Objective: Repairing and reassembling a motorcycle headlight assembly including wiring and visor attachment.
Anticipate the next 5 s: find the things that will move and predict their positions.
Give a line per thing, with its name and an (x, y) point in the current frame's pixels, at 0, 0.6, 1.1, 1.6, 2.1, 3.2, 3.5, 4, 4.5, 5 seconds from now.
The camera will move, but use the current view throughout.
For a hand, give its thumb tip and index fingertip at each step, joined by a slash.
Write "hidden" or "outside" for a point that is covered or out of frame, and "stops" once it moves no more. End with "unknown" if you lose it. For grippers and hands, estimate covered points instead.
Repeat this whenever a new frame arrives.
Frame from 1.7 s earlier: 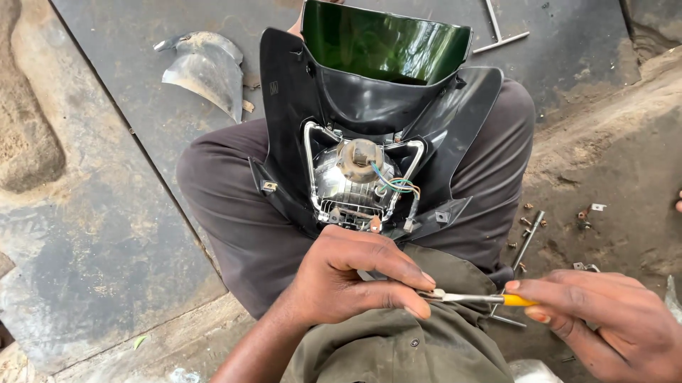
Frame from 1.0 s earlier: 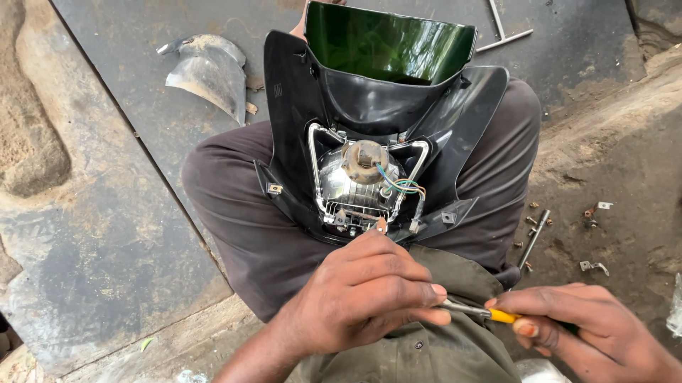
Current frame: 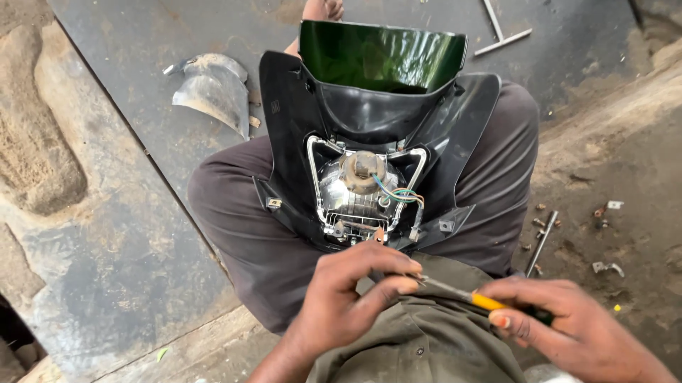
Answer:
black headlight cowl with green visor: (368, 144) (397, 139) (411, 135) (406, 130) (392, 121) (385, 120) (388, 123) stops
yellow and green screwdriver: (486, 303) (478, 230) (472, 231) (466, 229) (462, 233) (459, 244) (458, 241) (455, 241) stops
small metal clip nut: (416, 277) (423, 243) (435, 243) (441, 243) (439, 240) (434, 248) (435, 250) (430, 253) (431, 249) (436, 245)
left hand: (412, 285)/(411, 265) (421, 243)/(419, 243) (434, 235)/(425, 247) (436, 234)/(432, 250) (434, 233)/(432, 250) (429, 243)/(432, 255) (435, 248)/(430, 257) (429, 251)/(428, 259) (423, 243)/(430, 255) (436, 242)/(432, 255)
right hand: (501, 314)/(483, 296) (456, 255)/(457, 218) (457, 257)/(453, 222) (454, 254)/(449, 223) (449, 253)/(444, 228) (445, 258)/(442, 234) (444, 258)/(441, 234) stops

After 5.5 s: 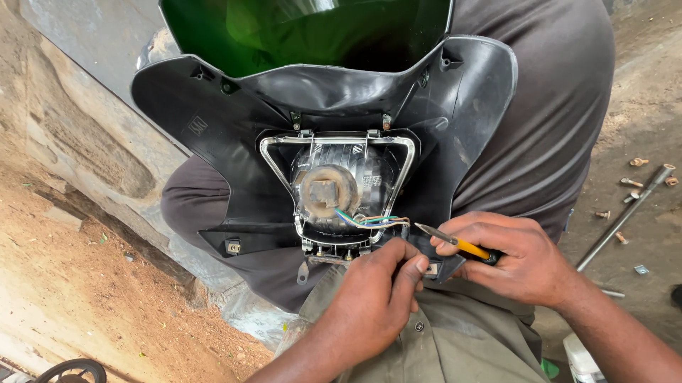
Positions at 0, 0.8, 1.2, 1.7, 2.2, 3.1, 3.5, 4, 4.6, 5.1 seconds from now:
black headlight cowl with green visor: (337, 130) (335, 132) (339, 134) (334, 144) (337, 146) (339, 141) (338, 138) stops
small metal clip nut: (432, 269) (429, 269) (418, 273) hidden hidden (425, 281) (435, 280) (427, 274) stops
left hand: (422, 259)/(419, 273) (422, 267)/(418, 263) (409, 274)/(408, 255) (418, 336)/(415, 318) (423, 342)/(415, 329) (413, 284)/(417, 276) (430, 282)/(418, 267) (418, 290)/(409, 270) (417, 286)/(411, 270) (414, 282)/(412, 273)
right hand: (463, 273)/(445, 242) (462, 272)/(446, 250) (471, 273)/(451, 252) (460, 280)/(451, 260) (459, 280)/(453, 258) (467, 279)/(451, 256) (470, 272)/(453, 252) (470, 267)/(451, 251) (467, 272)/(450, 258) (463, 280)/(448, 266)

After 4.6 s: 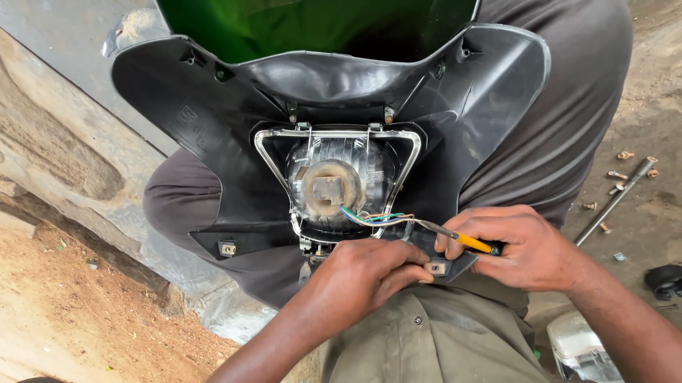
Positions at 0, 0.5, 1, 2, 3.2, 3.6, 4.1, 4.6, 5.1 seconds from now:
black headlight cowl with green visor: (338, 123) (340, 124) (339, 127) (340, 126) (338, 128) (342, 128) (345, 136) (322, 179) (329, 156)
yellow and green screwdriver: (469, 242) (467, 248) (464, 255) (466, 255) (458, 258) (462, 256) (478, 239) (605, 246) (590, 208)
small metal clip nut: (436, 268) (436, 268) (430, 270) (432, 271) (434, 274) (436, 285) stops
left hand: (426, 281)/(419, 265) (422, 277)/(419, 268) (432, 297)/(423, 266) (425, 294)/(415, 272) (410, 294)/(423, 273) (421, 298)/(418, 251) (343, 270)/(330, 239) (311, 289)/(295, 263) (288, 267)/(286, 237)
right hand: (471, 265)/(455, 252) (467, 274)/(453, 259) (463, 277)/(446, 262) (465, 274)/(445, 261) (470, 271)/(443, 263) (467, 278)/(445, 265) (476, 279)/(455, 264) (553, 232)/(546, 204) (574, 217)/(595, 202)

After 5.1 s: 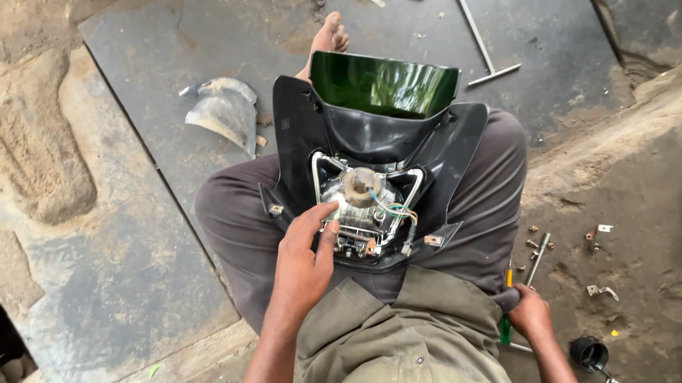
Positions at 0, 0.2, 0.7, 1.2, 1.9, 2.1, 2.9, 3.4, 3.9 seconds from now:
black headlight cowl with green visor: (369, 160) (367, 159) (369, 159) (374, 161) (364, 140) (359, 130) (365, 127) (384, 130) (385, 128)
left hand: (332, 222)/(333, 204) (333, 224)/(339, 214) (338, 220)/(342, 208) (249, 162)/(234, 137) (234, 151)/(270, 136) (260, 150)/(256, 132) (264, 146)/(291, 131) (334, 149)/(323, 133) (334, 147)/(332, 139)
right hand: (499, 297)/(511, 287) (497, 297)/(505, 287) (532, 212)/(554, 195) (525, 136)/(530, 126) (461, 142)/(484, 104) (456, 124)/(475, 86) (474, 105)/(530, 56) (422, 281)/(405, 240) (371, 292)/(310, 257)

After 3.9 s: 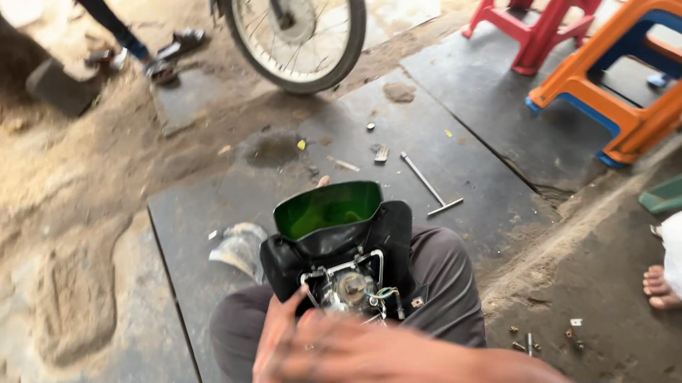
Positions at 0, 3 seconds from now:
right hand: outside/(277, 370) (446, 158)/(453, 146)

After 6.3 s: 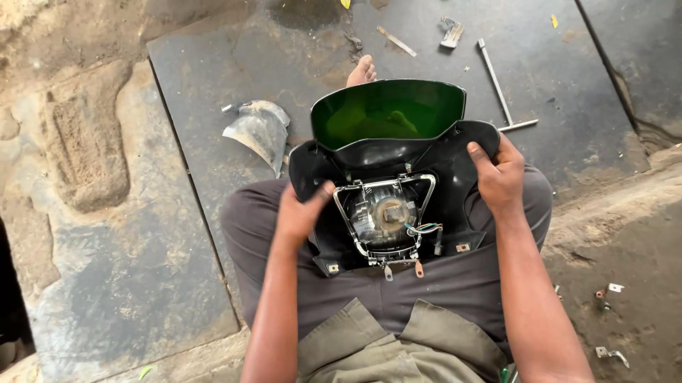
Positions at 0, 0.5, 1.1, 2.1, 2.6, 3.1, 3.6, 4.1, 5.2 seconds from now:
black headlight cowl with green visor: (386, 179) (385, 178) (389, 167) (405, 152) (443, 144) (429, 168) (412, 188) (398, 178) (390, 162)
left hand: (330, 185)/(324, 170) (307, 158)/(309, 128) (300, 159)/(310, 145) unknown
right hand: (470, 143)/(472, 135) (466, 147)/(466, 136) (461, 150)/(477, 138) (499, 147)/(506, 134) (519, 188)/(534, 155) (521, 220)/(539, 186) (527, 222)/(536, 185) (491, 67)/(455, 79) (475, 91)/(455, 90)

